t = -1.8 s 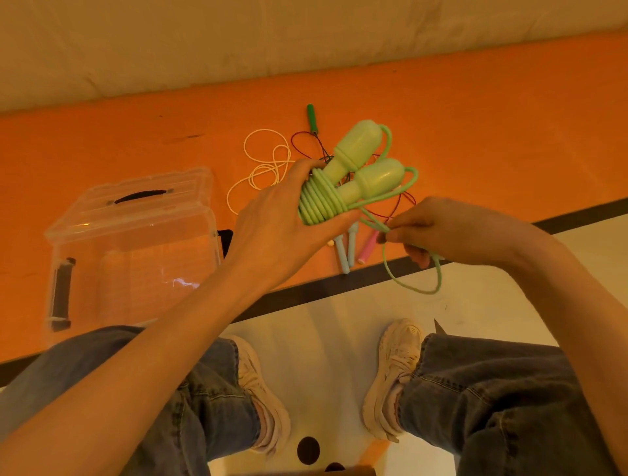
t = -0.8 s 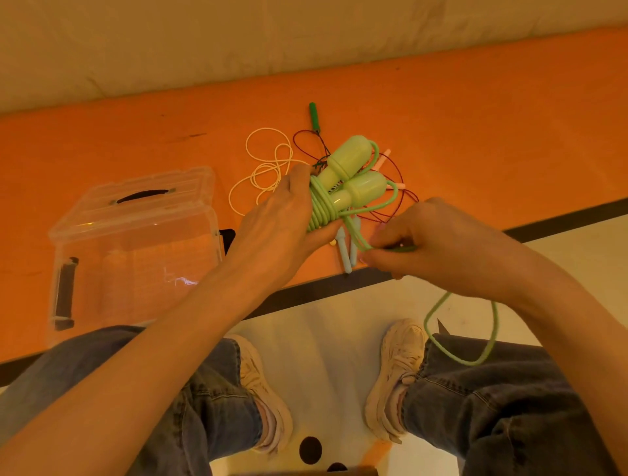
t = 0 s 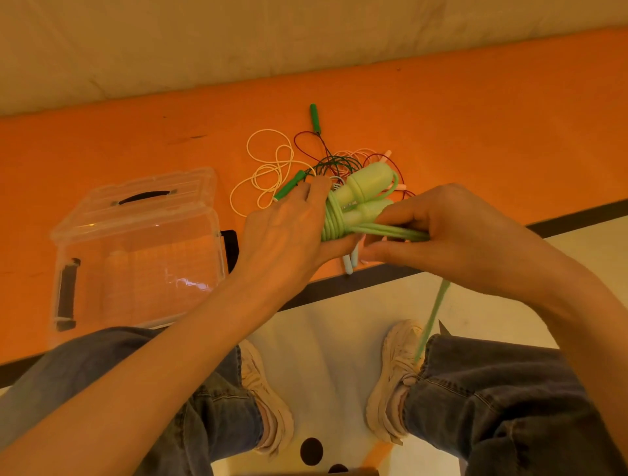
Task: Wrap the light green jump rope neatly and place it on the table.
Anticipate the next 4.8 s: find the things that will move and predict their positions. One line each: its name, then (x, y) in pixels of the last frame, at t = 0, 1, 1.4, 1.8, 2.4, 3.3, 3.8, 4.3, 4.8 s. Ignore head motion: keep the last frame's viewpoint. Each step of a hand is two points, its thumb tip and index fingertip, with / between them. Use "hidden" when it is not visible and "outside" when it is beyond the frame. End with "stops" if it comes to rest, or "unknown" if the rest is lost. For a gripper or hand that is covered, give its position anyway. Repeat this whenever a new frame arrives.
light green jump rope: (337, 216) (361, 245) (364, 233) (331, 201) (335, 209) (339, 234) (354, 246) (361, 250) (325, 194)
left hand: (367, 234)/(327, 193) (386, 274)/(378, 203) (392, 269)/(372, 202) (364, 223)/(336, 166) (346, 235)/(329, 179) (359, 259)/(348, 198) (381, 277)/(351, 225) (392, 286)/(369, 199) (365, 209)/(333, 156)
right hand: (360, 259)/(366, 259) (374, 188)/(378, 179) (387, 181)/(382, 170) (390, 232)/(389, 237) (371, 238)/(357, 251) (400, 208)/(383, 194) (368, 178)/(360, 175) (367, 186)/(365, 182) (386, 206)/(370, 200)

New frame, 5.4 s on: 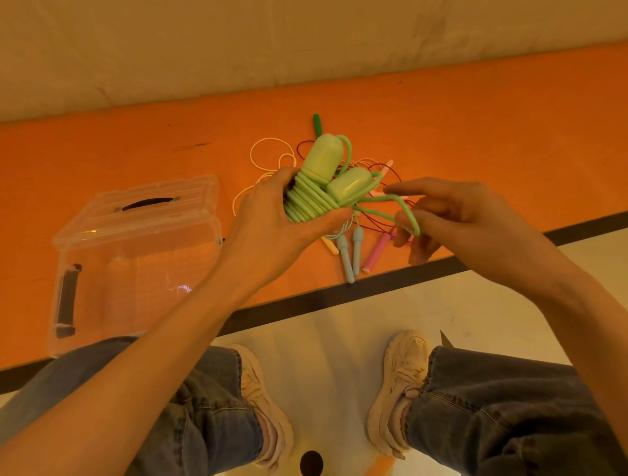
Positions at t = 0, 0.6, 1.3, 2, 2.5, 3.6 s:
light green jump rope: (312, 199) (322, 207) (342, 221) (337, 197) (336, 195) (352, 231)
left hand: (353, 212)/(329, 184) (356, 213)/(349, 204) (353, 189)/(365, 216) (359, 212)/(353, 161) (367, 212)/(354, 148) (350, 204)/(378, 190)
right hand: (402, 211)/(378, 186) (399, 196)/(391, 168) (451, 183)/(438, 184) (438, 213)/(421, 194) (425, 226)/(404, 207) (454, 188)/(439, 174)

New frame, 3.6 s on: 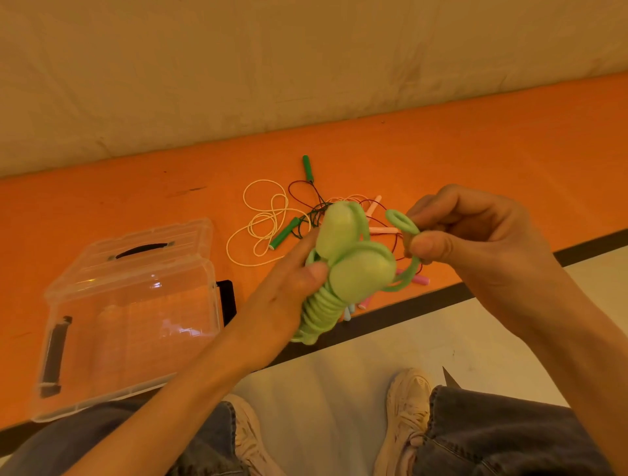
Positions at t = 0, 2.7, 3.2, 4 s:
left hand: (330, 263)/(357, 245) (309, 258)/(329, 287) (328, 263)/(364, 258) (340, 274)/(364, 251)
right hand: (421, 250)/(407, 236) (371, 263)/(367, 245) (373, 271)/(368, 273) (384, 275)/(374, 280)

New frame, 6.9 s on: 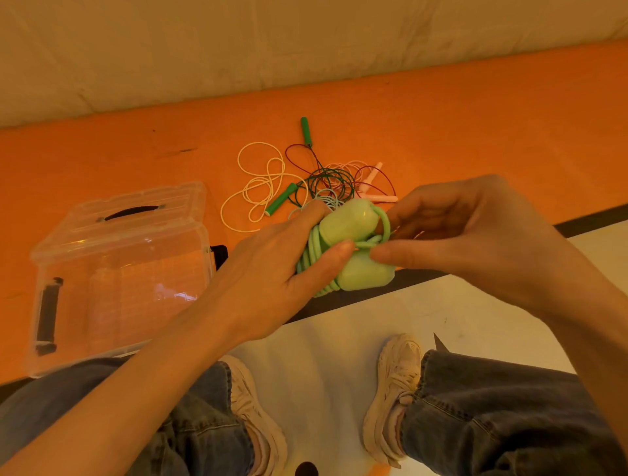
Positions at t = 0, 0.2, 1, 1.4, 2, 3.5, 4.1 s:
light green jump rope: (329, 245) (332, 250) (335, 266) (337, 266) (340, 266) (324, 262) (328, 265)
left hand: (351, 243)/(337, 241) (355, 248)/(341, 249) (347, 231)/(346, 248) (348, 235)/(341, 244) (356, 231)/(368, 229) (338, 230)/(346, 234) (346, 239)/(331, 247)
right hand: (384, 258)/(370, 237) (387, 257)/(370, 246) (374, 243)/(383, 184) (371, 244)/(371, 203) (373, 233)/(363, 182) (371, 232)/(346, 225) (349, 246)/(356, 248)

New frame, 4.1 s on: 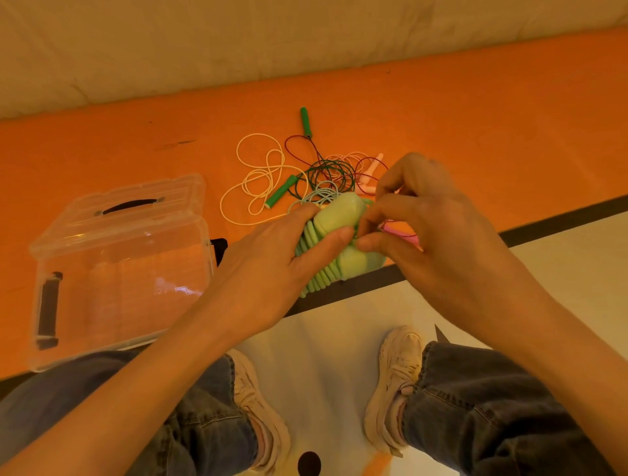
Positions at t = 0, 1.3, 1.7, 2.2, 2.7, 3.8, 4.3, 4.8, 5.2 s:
light green jump rope: (332, 257) (323, 227) (329, 223) (325, 224) (323, 210) (272, 288) (261, 277) (250, 276) (253, 277)
left hand: (350, 230)/(334, 239) (354, 222)/(346, 208) (356, 213)/(347, 221) (369, 227)/(357, 204) (362, 244)/(350, 199) (268, 294)/(267, 283) (257, 282)/(254, 275) (261, 288)/(236, 278) (263, 294)/(235, 278)
right hand: (353, 237)/(360, 240) (421, 163)/(428, 189) (456, 155)/(506, 164) (446, 140)/(440, 142) (371, 199)/(346, 173) (278, 286)/(283, 279) (267, 275)/(270, 269) (256, 273)/(259, 269) (259, 273)/(264, 272)

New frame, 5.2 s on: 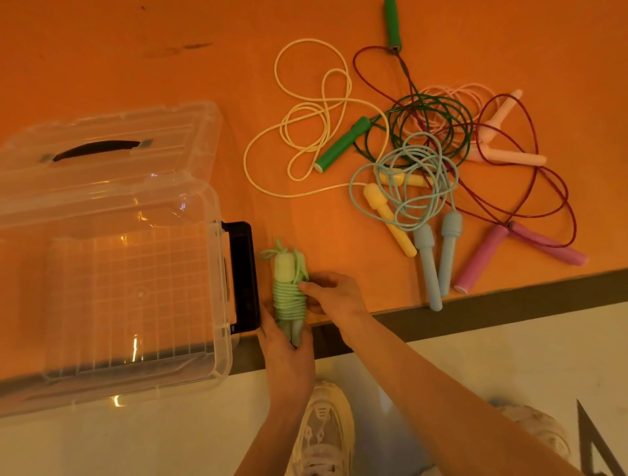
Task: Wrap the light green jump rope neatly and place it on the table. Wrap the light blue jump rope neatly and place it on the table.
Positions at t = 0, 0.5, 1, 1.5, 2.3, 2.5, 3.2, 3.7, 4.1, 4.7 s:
light green jump rope: (289, 296) (297, 297) (285, 287) (302, 295) (302, 295) (302, 295) (302, 295) (302, 295) (302, 295) hidden
light blue jump rope: (424, 208) (424, 208) (424, 208) (424, 208) (424, 208) (428, 214) (403, 224) (486, 203) outside hidden
left hand: (303, 321)/(260, 291) (326, 352)/(285, 312) (306, 344)/(276, 302) (311, 349)/(275, 308) (390, 312)/(372, 265) (398, 313)/(392, 278) (393, 280)/(402, 275) (458, 266)/(471, 250) unknown
right hand: (298, 284)/(305, 279) (328, 304)/(330, 291) (287, 310)/(287, 290) (306, 307)/(308, 285) (421, 278)/(436, 259) (425, 278)/(433, 278) (442, 254)/(454, 250) (528, 223)/(536, 215) unknown

